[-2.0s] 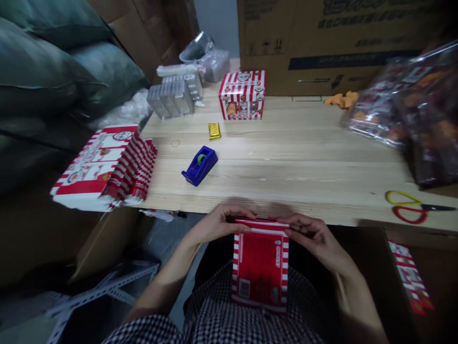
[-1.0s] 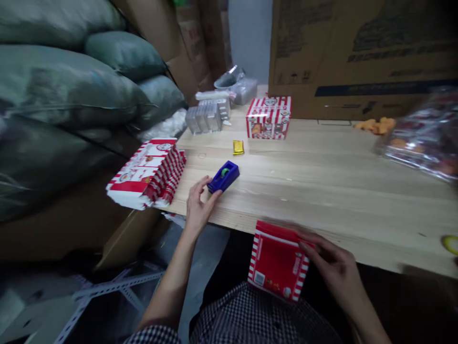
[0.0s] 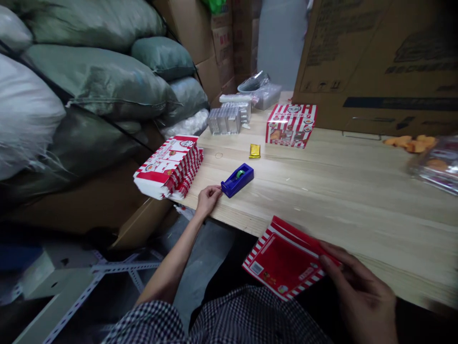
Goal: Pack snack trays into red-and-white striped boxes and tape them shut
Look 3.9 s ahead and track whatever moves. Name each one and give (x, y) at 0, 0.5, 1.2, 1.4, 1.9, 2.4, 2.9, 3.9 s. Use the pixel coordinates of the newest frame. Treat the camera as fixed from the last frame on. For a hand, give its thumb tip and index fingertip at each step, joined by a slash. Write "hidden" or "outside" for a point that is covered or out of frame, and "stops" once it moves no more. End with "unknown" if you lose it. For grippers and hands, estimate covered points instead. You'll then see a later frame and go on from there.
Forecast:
red-and-white striped box: (285, 259) (287, 251) (274, 249) (271, 245) (276, 271) (286, 274) (283, 280) (302, 280)
left hand: (224, 189)/(220, 193) (277, 245)/(258, 209) (268, 243)/(246, 214) (265, 241)/(247, 218) (272, 250)/(257, 220) (271, 249)/(275, 237) (276, 248)/(283, 246) (292, 253)/(297, 253)
right hand: (321, 259)/(323, 244) (310, 271)/(302, 257) (291, 275)/(279, 258) (290, 273)/(278, 256) (301, 267)/(294, 256) (307, 261)/(300, 245) (299, 267)/(285, 252) (314, 268)/(305, 259)

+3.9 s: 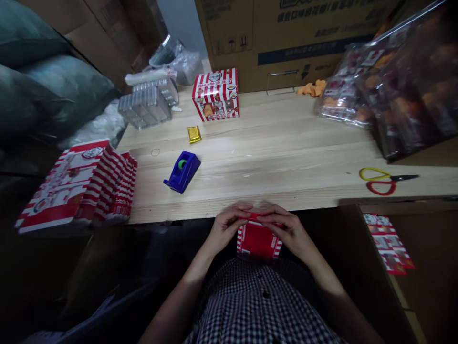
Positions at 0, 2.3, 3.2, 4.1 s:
left hand: (247, 220)/(251, 217) (235, 220)/(268, 209) (194, 222)/(207, 201) (181, 191)/(159, 184)
right hand: (264, 224)/(256, 220) (413, 236)/(395, 221) (199, 214)/(204, 217) (256, 184)/(256, 185)

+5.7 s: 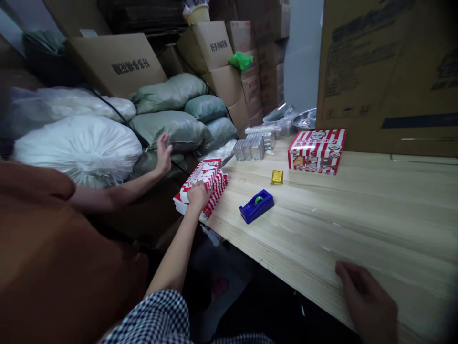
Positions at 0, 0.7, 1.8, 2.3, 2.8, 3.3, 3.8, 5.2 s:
red-and-white striped box: (199, 182) (201, 136) (319, 260) (319, 260) (319, 260) (319, 260) (319, 260) (309, 300)
left hand: (212, 189)/(203, 182) (194, 184)/(197, 184) (280, 256)/(322, 270) (284, 257)/(320, 268) (279, 256)/(316, 270) (301, 294)/(298, 262) (256, 222)/(237, 201) (299, 279)/(301, 259)
right hand: (339, 268)/(340, 266) (341, 261)/(336, 260) (318, 277)/(313, 275) (326, 276)/(326, 284) (311, 273)/(311, 274) (300, 268)/(303, 280) (347, 290)/(348, 293) unknown

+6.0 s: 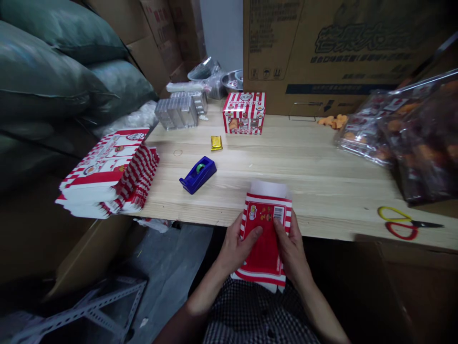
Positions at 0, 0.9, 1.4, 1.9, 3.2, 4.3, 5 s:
red-and-white striped box: (263, 239) (252, 240) (259, 259) (252, 262) (248, 260) (252, 288) (251, 293)
left hand: (260, 227)/(258, 213) (235, 211)/(226, 192) (236, 221)/(236, 209) (231, 221)/(232, 224) (231, 219)/(232, 216) (236, 235)/(242, 230) (239, 238)/(246, 231)
right hand: (277, 217)/(283, 201) (274, 227)/(277, 199) (285, 225)/(280, 209) (269, 220)/(264, 219) (263, 219)/(261, 212) (265, 236)/(263, 236) (260, 236)/(258, 232)

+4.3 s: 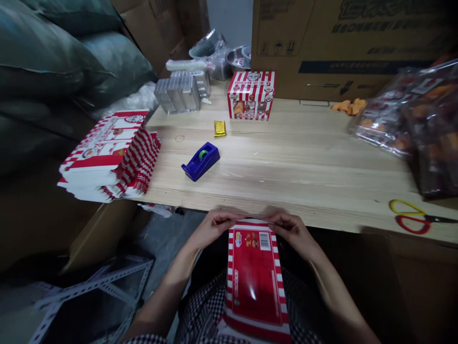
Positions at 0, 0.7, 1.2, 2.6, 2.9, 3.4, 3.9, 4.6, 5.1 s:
red-and-white striped box: (255, 275) (256, 282) (255, 281) (257, 292) (255, 221) (258, 237) (252, 240) (253, 233) (250, 226)
left hand: (239, 222)/(245, 218) (243, 226)/(249, 220) (244, 223)/(247, 220) (232, 243)/(241, 231) (223, 215)/(234, 208) (230, 237)/(245, 233) (250, 243)/(254, 223) (238, 225)/(242, 216) (189, 165)/(187, 157)
right hand: (269, 225)/(267, 225) (265, 225)/(263, 221) (262, 223)/(263, 223) (272, 238)/(264, 232) (278, 209)/(272, 189) (268, 232)/(261, 219) (260, 242)/(256, 221) (266, 223)/(259, 211) (271, 209)/(267, 200)

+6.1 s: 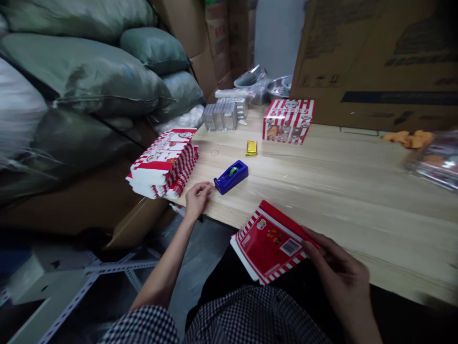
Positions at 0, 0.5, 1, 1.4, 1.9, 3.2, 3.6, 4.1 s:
red-and-white striped box: (270, 244) (258, 253) (258, 254) (284, 244) (289, 212) (286, 206) stops
left hand: (216, 185)/(213, 188) (256, 243)/(233, 210) (250, 234)/(235, 213) (261, 239)/(259, 218) (276, 197)/(275, 192) (240, 215)/(266, 207) (250, 221)/(256, 203) unknown
right hand: (304, 245)/(304, 230) (281, 270)/(272, 255) (279, 264)/(274, 251) (335, 238)/(335, 229) (324, 217)/(324, 215) (283, 242)/(279, 238) (290, 253)/(272, 251) (420, 171)/(450, 166)

